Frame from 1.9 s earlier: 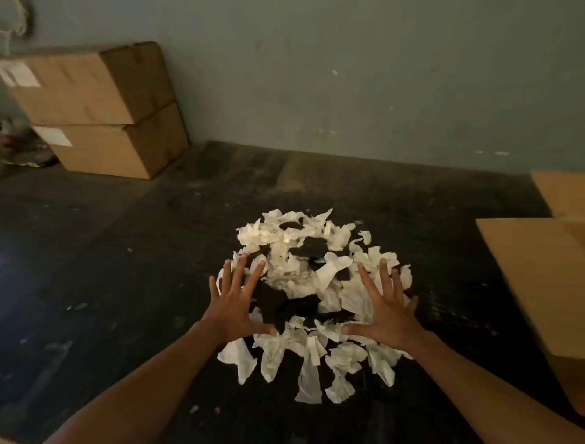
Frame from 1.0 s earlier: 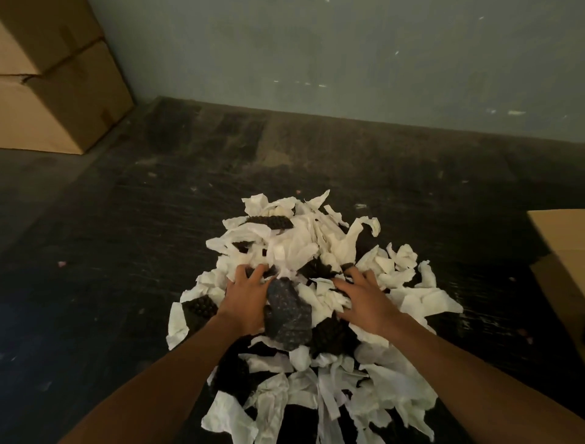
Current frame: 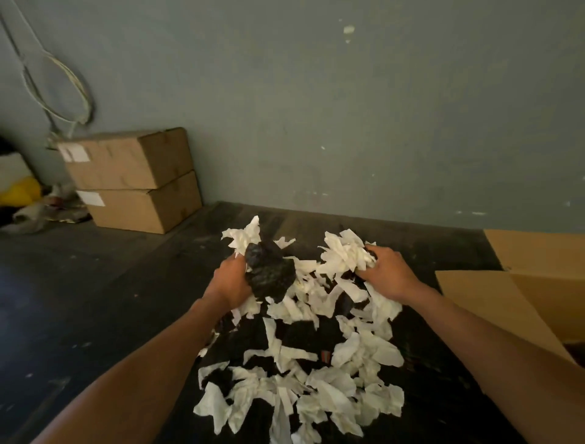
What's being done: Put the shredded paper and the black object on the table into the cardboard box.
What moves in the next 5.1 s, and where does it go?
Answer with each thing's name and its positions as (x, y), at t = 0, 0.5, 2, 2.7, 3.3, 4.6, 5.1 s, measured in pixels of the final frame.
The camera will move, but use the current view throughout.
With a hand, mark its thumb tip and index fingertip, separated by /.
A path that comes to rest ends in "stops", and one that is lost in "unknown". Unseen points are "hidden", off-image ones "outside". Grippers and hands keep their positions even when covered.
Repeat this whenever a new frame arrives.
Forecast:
bunch of shredded white paper: (343, 255) (442, 233) outside outside outside outside outside
black bubble wrap piece: (269, 270) (331, 240) outside outside outside outside hidden
left hand: (261, 277)/(254, 267) (321, 250)/(311, 244) outside outside/(564, 346) (562, 404)/(539, 339) outside/(579, 375) outside/(583, 297)
right hand: (351, 271)/(361, 243) (452, 252)/(451, 233) outside outside outside outside outside

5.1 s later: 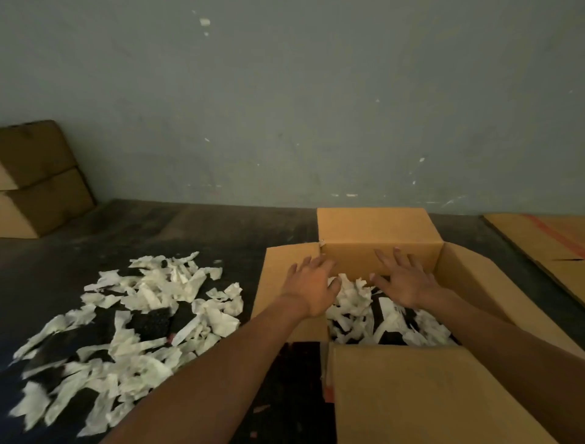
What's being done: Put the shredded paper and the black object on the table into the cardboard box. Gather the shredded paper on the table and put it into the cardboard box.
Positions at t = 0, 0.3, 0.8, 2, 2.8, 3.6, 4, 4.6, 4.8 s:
bunch of shredded white paper: (142, 352) (142, 352) (142, 352) (148, 336) (151, 348) (171, 342) (152, 357) (144, 373) (151, 373)
bunch of shredded white paper: hidden hidden (156, 280) (156, 280) (156, 280) (162, 275) (142, 296) (142, 302) (142, 302)
left hand: (338, 276)/(334, 256) (214, 319)/(214, 287) outside/(12, 432) (69, 331)/(73, 309) (82, 292)/(89, 284) (146, 275)/(153, 265) (120, 298)/(133, 284) (66, 390)/(102, 321) (88, 376)/(117, 318)
right hand: (369, 273)/(377, 246) (271, 305)/(281, 269) outside/(165, 384) (145, 317)/(154, 291) (153, 289)/(162, 296) (155, 266)/(173, 270) (124, 298)/(140, 303) (103, 385)/(122, 325) (111, 363)/(125, 324)

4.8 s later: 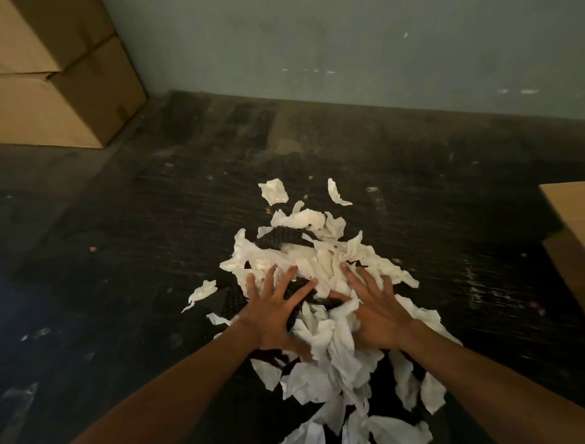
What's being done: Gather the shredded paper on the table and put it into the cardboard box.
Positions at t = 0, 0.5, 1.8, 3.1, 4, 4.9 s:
bunch of shredded white paper: (327, 325) (326, 309) hidden outside outside outside
left hand: (310, 354)/(313, 278) (307, 312)/(301, 291) (479, 254)/(438, 208) outside outside outside
right hand: (337, 339)/(325, 285) (337, 304)/(339, 278) outside outside outside outside

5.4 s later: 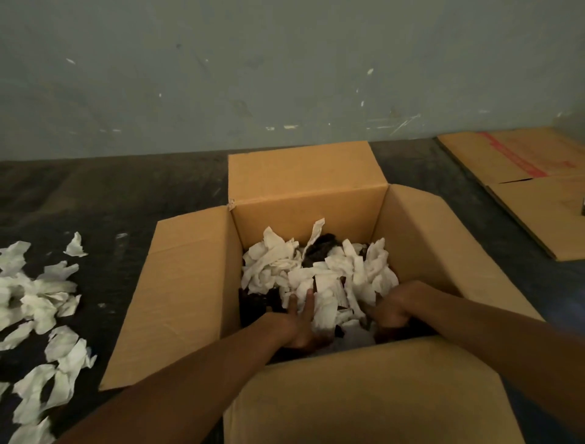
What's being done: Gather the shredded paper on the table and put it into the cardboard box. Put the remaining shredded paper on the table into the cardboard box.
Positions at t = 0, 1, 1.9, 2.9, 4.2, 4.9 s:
bunch of shredded white paper: (329, 288) (321, 284) (318, 294) stops
bunch of shredded white paper: (35, 302) (35, 302) (35, 302) (35, 302) (36, 337) (59, 337)
scraps of shredded white paper: hidden hidden outside outside (60, 408) (115, 423)
left hand: (324, 339)/(312, 292) (320, 318)/(314, 284) outside outside outside outside/(16, 266)
right hand: (370, 333)/(360, 297) (360, 287)/(350, 271) outside outside outside/(14, 263) outside/(21, 273)

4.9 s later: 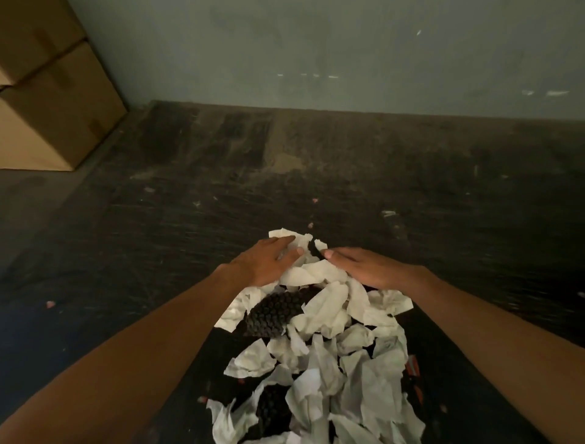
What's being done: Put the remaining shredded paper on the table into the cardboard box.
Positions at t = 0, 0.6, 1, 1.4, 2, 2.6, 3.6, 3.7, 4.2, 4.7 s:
bunch of shredded white paper: (320, 325) (324, 384) (316, 360) (313, 355) (328, 292) (468, 264) outside outside outside outside
left hand: (302, 250)/(292, 238) outside/(289, 314) (292, 405)/(294, 329) (288, 377)/(289, 346) (295, 288)/(290, 320) (375, 261)/(368, 300) outside outside outside outside
right hand: (326, 252)/(320, 251) (361, 426)/(346, 303) (327, 400)/(308, 320) (341, 361)/(317, 330) (359, 313)/(346, 314) outside unknown

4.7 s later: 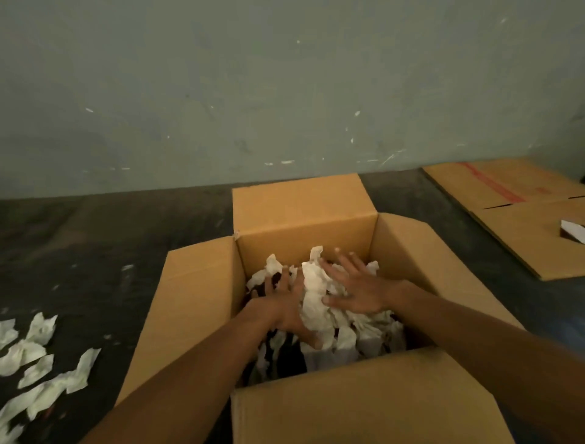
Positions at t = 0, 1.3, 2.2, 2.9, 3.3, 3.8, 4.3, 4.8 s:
scraps of shredded white paper: (38, 371) (38, 371) (38, 371) (38, 371) (38, 371) (38, 371) (38, 371) (22, 378)
left hand: (320, 345)/(301, 269) (343, 352)/(322, 296) (328, 360)/(327, 308) (255, 290)/(246, 257) outside outside outside outside
right hand: (321, 300)/(320, 259) (378, 321)/(354, 287) (358, 350)/(334, 314) (286, 285)/(290, 245) (56, 434)/(90, 344) outside outside outside

